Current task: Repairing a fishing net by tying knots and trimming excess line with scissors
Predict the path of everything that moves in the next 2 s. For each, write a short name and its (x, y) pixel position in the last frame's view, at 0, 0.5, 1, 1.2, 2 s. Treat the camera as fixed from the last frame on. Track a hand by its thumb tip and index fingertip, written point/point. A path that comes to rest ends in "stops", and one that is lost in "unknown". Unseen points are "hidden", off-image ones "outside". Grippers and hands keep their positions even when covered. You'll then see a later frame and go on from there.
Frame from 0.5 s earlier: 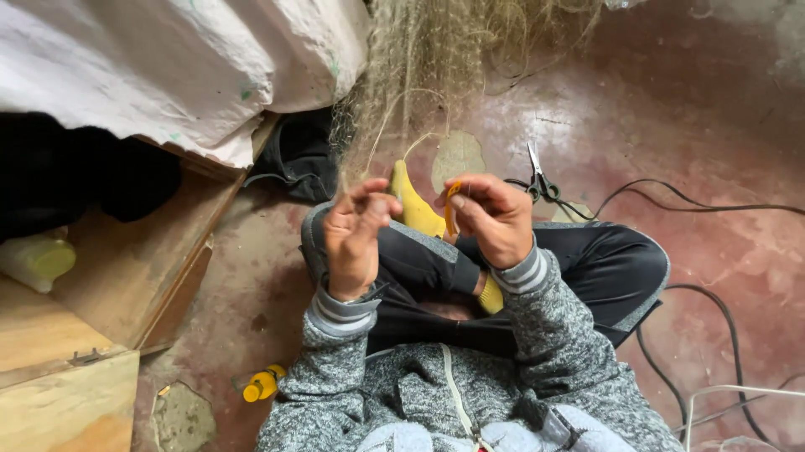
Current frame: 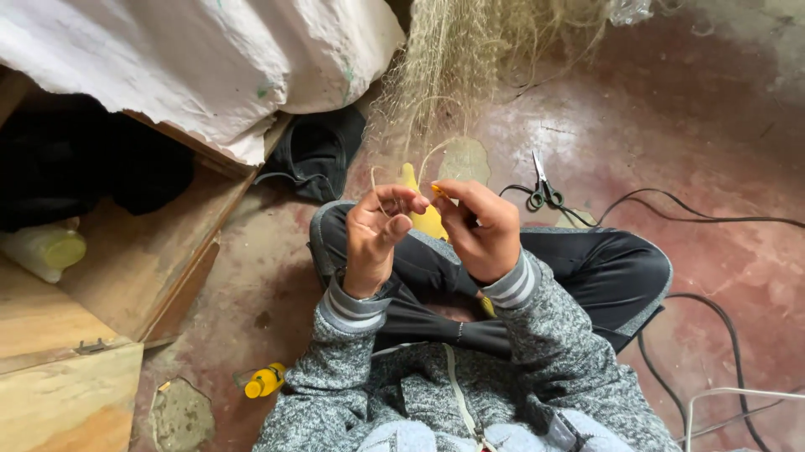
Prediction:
orange netting needle: (439, 193) (500, 191) (556, 203) (544, 233) (404, 192)
pale mesh fishing net: (447, 63) (434, 61) (431, 61) (425, 62) (438, 69)
left hand: (411, 220)/(413, 191) (392, 202)/(386, 188) (367, 189)/(365, 179) (366, 187)/(364, 177) (414, 210)/(403, 196)
right hand: (442, 199)/(434, 188) (509, 187)/(500, 177) (572, 202)/(572, 191) (559, 228)/(542, 228) (392, 189)/(391, 173)

